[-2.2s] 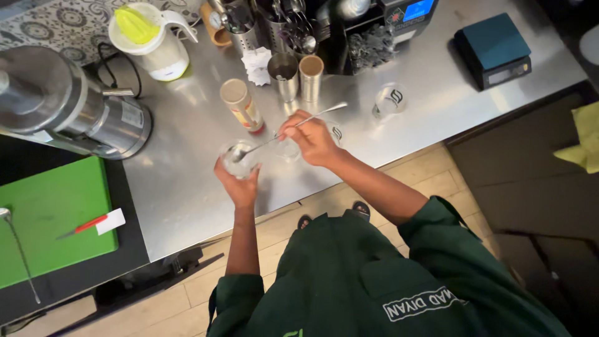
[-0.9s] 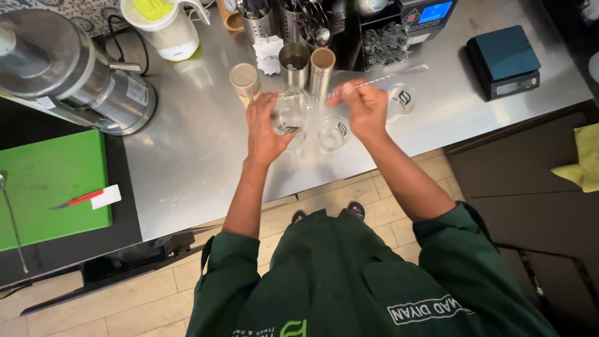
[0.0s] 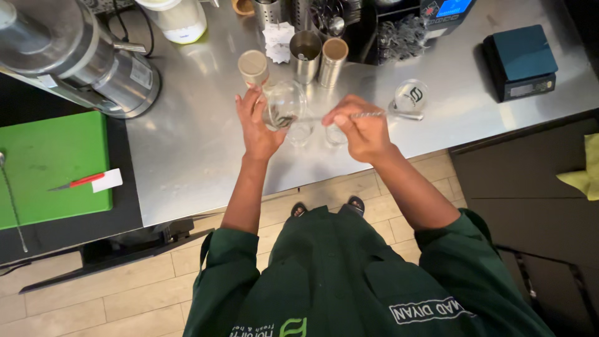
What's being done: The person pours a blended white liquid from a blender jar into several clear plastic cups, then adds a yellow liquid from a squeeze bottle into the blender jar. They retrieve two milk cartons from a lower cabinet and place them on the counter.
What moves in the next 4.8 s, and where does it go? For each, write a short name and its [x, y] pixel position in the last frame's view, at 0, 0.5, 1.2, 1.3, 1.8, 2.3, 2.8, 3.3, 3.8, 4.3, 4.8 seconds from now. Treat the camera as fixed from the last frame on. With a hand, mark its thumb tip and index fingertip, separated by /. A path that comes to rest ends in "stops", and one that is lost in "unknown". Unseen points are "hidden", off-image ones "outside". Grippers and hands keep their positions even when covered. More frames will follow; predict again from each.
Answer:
clear plastic cup: [283, 103] [284, 125] [267, 135] [264, 139] [261, 145] [227, 161] stops
long twisted bar spoon: [348, 117] [340, 120] [334, 114] [336, 119] [369, 122] [442, 120] [430, 141] [406, 118] [308, 91] hidden hidden
left hand: [292, 117]/[264, 98] [291, 145]/[270, 107] [281, 148]/[248, 127] [280, 150]/[248, 132] [277, 154]/[245, 139] [281, 181]/[262, 173] [443, 157]/[438, 149] [345, 169]/[339, 167] [295, 143]/[289, 138] [393, 107]/[394, 97] [452, 26]/[459, 8]
right hand: [337, 113]/[330, 120] [335, 117]/[330, 124] [356, 103]/[348, 110] [357, 112]/[350, 118] [397, 119]/[388, 123] [471, 121]/[459, 122] [462, 143]/[453, 143] [430, 122]/[416, 117] [292, 87]/[288, 85] [408, 74]/[407, 62] [461, 60]/[472, 41]

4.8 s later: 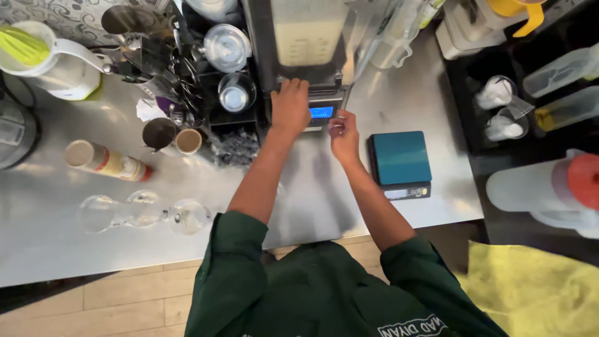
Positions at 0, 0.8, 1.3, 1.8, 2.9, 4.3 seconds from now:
clear blender jar: [309, 33] [309, 33] [309, 33] [311, 33] [357, 112] [328, 161]
black square blender lid: hidden hidden hidden hidden [363, 88] [366, 163]
hinged blender sound cover: [311, 42] [347, 2] outside outside hidden hidden
left hand: [302, 100]/[305, 87] [251, 89]/[228, 62] [298, 114]/[283, 90] [291, 113]/[273, 88] [346, 157]/[312, 120] [366, 183]/[382, 176]
right hand: [333, 127]/[339, 113] [459, 39]/[443, 27] [356, 35]/[369, 20] [350, 5]/[357, 2] [398, 138]/[399, 136] [363, 184]/[360, 169]

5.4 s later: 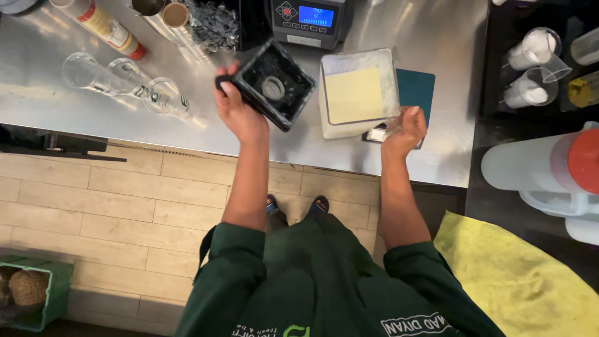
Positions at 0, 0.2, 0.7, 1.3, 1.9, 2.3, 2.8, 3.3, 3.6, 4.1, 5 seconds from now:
long twisted bar spoon: hidden hidden hidden hidden hidden outside [245, 9] [377, 72] [468, 104] [455, 98] hidden
clear blender jar: [359, 92] [362, 86] [368, 68] [389, 74] stops
black square blender lid: [271, 86] [288, 109] [302, 129] [317, 137] stops
left hand: [224, 84]/[225, 68] [247, 105]/[249, 95] [262, 134]/[267, 124] [248, 131]/[252, 131] [146, 38]/[156, 40] [136, 31]/[147, 33] [180, 37]/[188, 37] [268, 61]/[274, 60] [343, 80]/[346, 78] [343, 89]/[343, 86] [229, 163]/[263, 159]
right hand: [418, 108]/[401, 113] [422, 100]/[404, 105] [435, 76]/[418, 78] [340, 123]/[338, 123] outside outside [262, 10]/[265, 18] [413, 110]/[412, 105] [499, 120]/[495, 120] [488, 103]/[481, 104] unknown

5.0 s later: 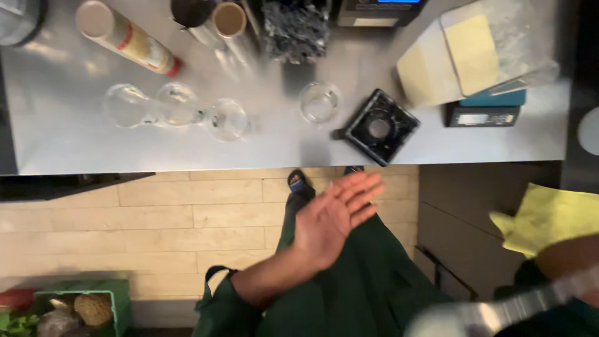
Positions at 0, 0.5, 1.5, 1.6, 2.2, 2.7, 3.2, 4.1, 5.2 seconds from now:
clear plastic cup: [320, 101] [320, 101] [320, 101] [320, 101] [320, 101] [320, 101] [313, 99] [270, 108] [251, 111]
long twisted bar spoon: hidden hidden [586, 95] [568, 93] [233, 10] hidden hidden hidden hidden
clear blender jar: [468, 56] [468, 56] [468, 56] [468, 56] [468, 56] [468, 56] [438, 49] [405, 99] [331, 142]
left hand: [331, 185]/[363, 173] [350, 168]/[380, 158] [354, 120]/[373, 113] [329, 122]/[348, 114] [222, 130]/[236, 123] [316, 131]/[281, 98] [329, 114]/[295, 90] [299, 125]/[263, 93] [293, 130]/[268, 94]

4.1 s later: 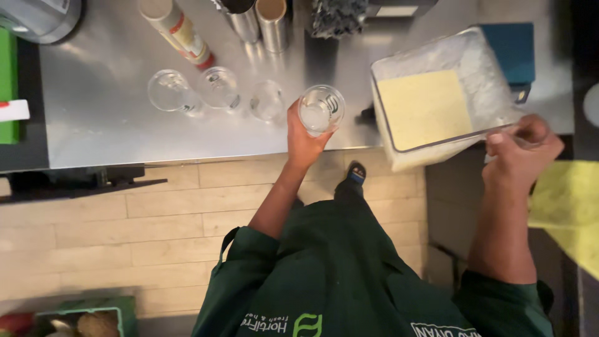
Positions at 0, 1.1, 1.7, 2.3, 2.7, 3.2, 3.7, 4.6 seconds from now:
clear plastic cup: [268, 101] [268, 101] [268, 101] [269, 107] [275, 117] [270, 118] [265, 118] [253, 120]
clear plastic cup: [320, 110] [310, 113] [313, 95] stops
clear blender jar: [442, 98] [361, 143] [365, 141] [369, 133] [336, 137] [329, 137] [331, 137] [329, 129]
left hand: [335, 127]/[302, 97] [323, 133]/[299, 98] [282, 133]/[253, 121] [292, 119]/[256, 101] [295, 133]/[264, 108] [295, 131]/[266, 107] [296, 126]/[266, 106] [280, 133]/[252, 109]
right hand: [496, 132]/[510, 130] [377, 149]/[406, 156] [380, 145]/[409, 153] [402, 148]/[416, 161] [364, 145]/[393, 149] [345, 142]/[380, 143] [345, 140]/[379, 143] [375, 139]/[388, 150]

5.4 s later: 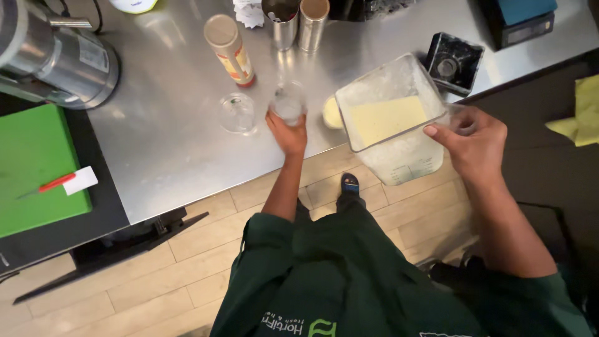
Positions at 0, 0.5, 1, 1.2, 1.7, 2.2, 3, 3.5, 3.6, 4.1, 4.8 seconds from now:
clear plastic cup: [238, 113] [238, 113] [238, 113] [238, 113] [238, 113] [245, 110] [262, 129] stops
clear plastic cup: [288, 104] [296, 121] [292, 122] [294, 120] [298, 119] stops
clear blender jar: [393, 116] [351, 131] [353, 134] [353, 134] [364, 132] [379, 111] [322, 124] [322, 126] [322, 126] [321, 127] [339, 121]
left hand: [305, 115]/[270, 104] [310, 138]/[282, 114] [310, 134]/[282, 113] [311, 133]/[280, 112] [267, 138]/[243, 126] [266, 122]/[230, 107] [282, 140]/[250, 120] stops
right hand: [428, 126]/[448, 126] [363, 133]/[398, 133] [358, 137]/[392, 133] [357, 138]/[392, 135] [391, 135]/[415, 136] [421, 124]/[437, 135] [317, 126]/[351, 106] [315, 129]/[350, 109] [314, 129]/[349, 109] [314, 129]/[349, 110] [373, 117]/[391, 119]

